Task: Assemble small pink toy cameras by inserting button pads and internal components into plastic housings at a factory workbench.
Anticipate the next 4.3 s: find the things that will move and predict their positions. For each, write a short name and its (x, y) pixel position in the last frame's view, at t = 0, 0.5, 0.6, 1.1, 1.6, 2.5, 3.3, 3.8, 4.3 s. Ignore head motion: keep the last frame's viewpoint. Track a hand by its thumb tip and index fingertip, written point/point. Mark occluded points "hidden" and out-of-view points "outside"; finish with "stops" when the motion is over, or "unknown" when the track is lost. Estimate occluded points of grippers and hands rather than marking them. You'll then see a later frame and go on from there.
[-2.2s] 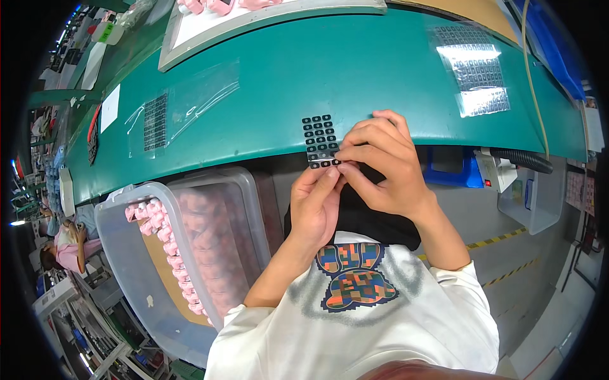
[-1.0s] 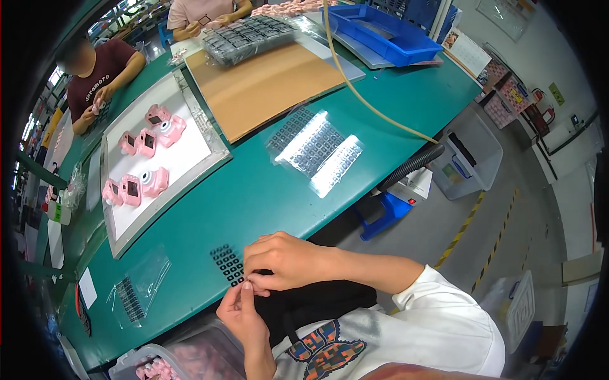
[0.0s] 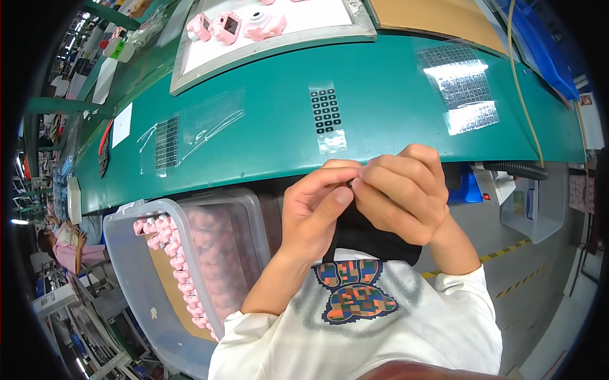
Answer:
pink toy camera: hidden hidden hidden hidden hidden (139, 260) (159, 238) (160, 239) (160, 232)
small black lens sticker: (351, 181) (346, 211) (346, 215) (347, 221) (349, 215) (351, 196) (332, 125) hidden hidden
left hand: (351, 199)/(358, 173) (343, 228)/(352, 204) (341, 232)/(350, 208) (339, 232)/(352, 195) (342, 223)/(358, 192) (336, 206)/(349, 192) (161, 240)/(152, 245) (166, 242)/(152, 236) (165, 235)/(150, 230)
right hand: (364, 179)/(359, 187) (356, 204)/(348, 209) (357, 207)/(347, 212) (359, 214)/(353, 218) (361, 208)/(356, 212) (353, 202)/(349, 197) (340, 131)/(333, 122) (345, 125)/(339, 118) (346, 125)/(340, 118)

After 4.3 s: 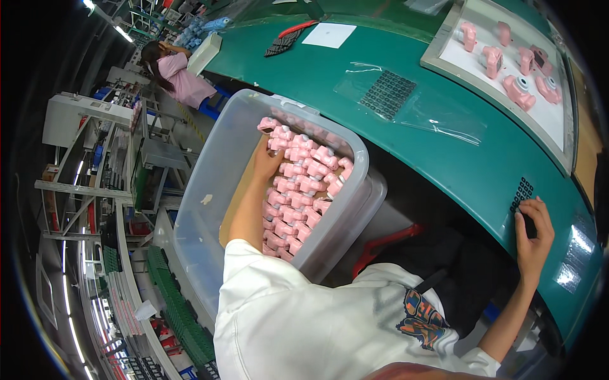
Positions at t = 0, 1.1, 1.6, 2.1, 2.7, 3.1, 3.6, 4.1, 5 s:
pink toy camera: (278, 144) (277, 149) (251, 146) (400, 295) (504, 369) (503, 368) (505, 342) (498, 332) (484, 292)
small black lens sticker: hidden hidden hidden (526, 216) (535, 302) (531, 315) (522, 348) (511, 331) hidden
left hand: (283, 151)/(270, 135) (281, 157)/(268, 136) (259, 152)/(240, 134) (370, 343)/(421, 246) outside/(531, 356) (491, 378)/(525, 358) (502, 343)/(522, 325) (499, 338)/(516, 321) (501, 271)/(512, 276)
right hand: (520, 216)/(521, 209) (522, 215)/(524, 209) (523, 211)/(524, 205) (528, 223)/(531, 216) (532, 304)/(539, 301) (527, 317)/(534, 314) (518, 350)/(527, 347) (509, 336)/(514, 337) (508, 313)/(510, 309)

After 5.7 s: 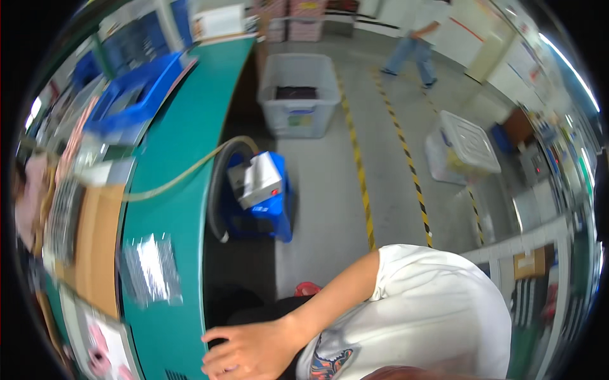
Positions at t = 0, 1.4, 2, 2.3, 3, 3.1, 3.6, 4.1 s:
clear sheet of black stickers: (177, 375) (177, 375) (187, 374) (198, 376) outside outside (193, 376) (170, 357)
pink toy camera: hidden (96, 332) (113, 331) stops
small black lens sticker: hidden hidden hidden hidden outside outside (204, 376) (181, 351)
left hand: outside/(211, 360) (104, 336)/(95, 331) outside (231, 379)/(227, 371) outside/(225, 377) outside/(225, 378) (212, 379)/(208, 373) outside
right hand: outside/(233, 379) (203, 365)/(195, 365) (212, 365)/(203, 366) (220, 368)/(212, 369) (223, 377)/(218, 379) outside (210, 371)/(203, 373) (186, 348)/(181, 349)

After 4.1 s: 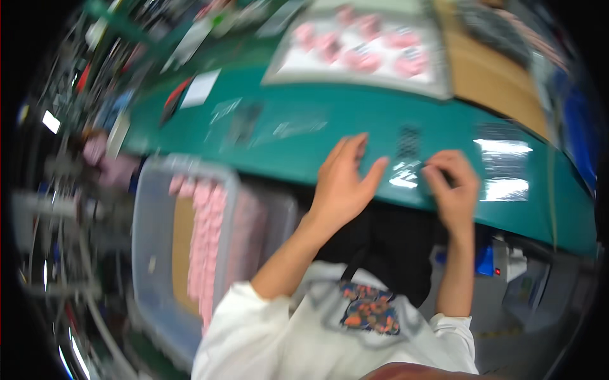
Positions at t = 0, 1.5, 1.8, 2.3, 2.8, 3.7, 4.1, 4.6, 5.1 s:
pink toy camera: (177, 185) (144, 180) (250, 171) (378, 216) (408, 223) (423, 239) (421, 240) (415, 240) (416, 243)
small black lens sticker: (425, 164) (439, 164) (437, 167) (434, 169) (468, 227) (448, 222) (429, 227) (424, 233) (430, 234)
left hand: (376, 161)/(369, 145) (153, 179)/(134, 175) (268, 182)/(228, 121) (382, 263)/(358, 162) (407, 276)/(392, 174) (397, 225)/(409, 200) (400, 248)/(420, 217) (406, 250)/(421, 218) (411, 251)/(424, 223)
right hand: (429, 173)/(430, 166) (439, 171)/(440, 165) (434, 174)/(437, 166) (433, 177)/(437, 170) (463, 236)/(459, 223) (442, 225)/(447, 211) (435, 234)/(438, 229) (436, 232)/(440, 235) (441, 232)/(440, 233)

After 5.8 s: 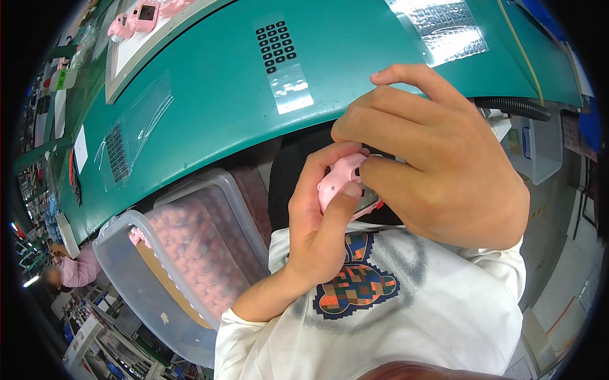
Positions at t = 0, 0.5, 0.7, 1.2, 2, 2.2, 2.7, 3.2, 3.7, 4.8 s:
pink toy camera: (346, 185) (359, 183) (355, 187) (329, 214) (323, 209) (338, 183) (193, 124) (204, 101) (222, 87) outside
small black lens sticker: (358, 172) (345, 182) (340, 186) (329, 196) hidden hidden hidden (208, 101) hidden outside
left hand: (353, 193)/(352, 144) (358, 179)/(366, 151) (351, 177)/(360, 153) (320, 205)/(325, 159) (336, 209)/(326, 165) (348, 184)/(343, 149) (188, 125)/(169, 97) (213, 111)/(188, 89) (237, 112)/(208, 79) outside
right hand: (375, 171)/(394, 174) (369, 177)/(375, 177) (361, 184)/(368, 182) (365, 194)/(347, 194) (342, 204)/(355, 196) (356, 177)/(351, 163) (299, 94)/(282, 78) (311, 119)/(299, 103) (295, 111)/(290, 112) (299, 127)/(287, 106)

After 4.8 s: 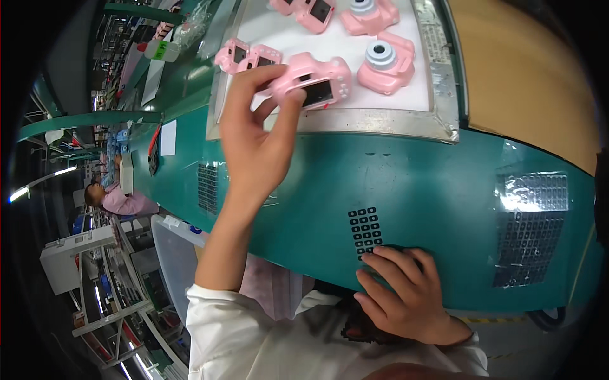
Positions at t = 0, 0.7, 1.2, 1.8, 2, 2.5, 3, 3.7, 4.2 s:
clear sheet of black stickers: (365, 232) (365, 232) (347, 266) (310, 320) (288, 351) (324, 314) (357, 229) (362, 216) (361, 217)
pink toy camera: (312, 82) (323, 32) stops
small black lens sticker: hidden hidden hidden hidden (299, 358) (338, 327) (363, 254) (366, 242) (371, 244)
left hand: (293, 97)/(280, 70) (339, 192)/(327, 199) (349, 281)/(360, 284) (319, 331)/(324, 329) (301, 362)/(304, 360) (336, 328)/(340, 326) (362, 254)/(374, 250) (367, 239)/(378, 236) (370, 240)/(380, 238)
right hand: (365, 289)/(364, 276) (373, 284)/(364, 274) (366, 292)/(348, 294) (328, 340)/(313, 345) (317, 362)/(305, 371) (344, 335)/(339, 340) (370, 261)/(368, 260) (373, 252)/(372, 248) (376, 251)/(375, 247)

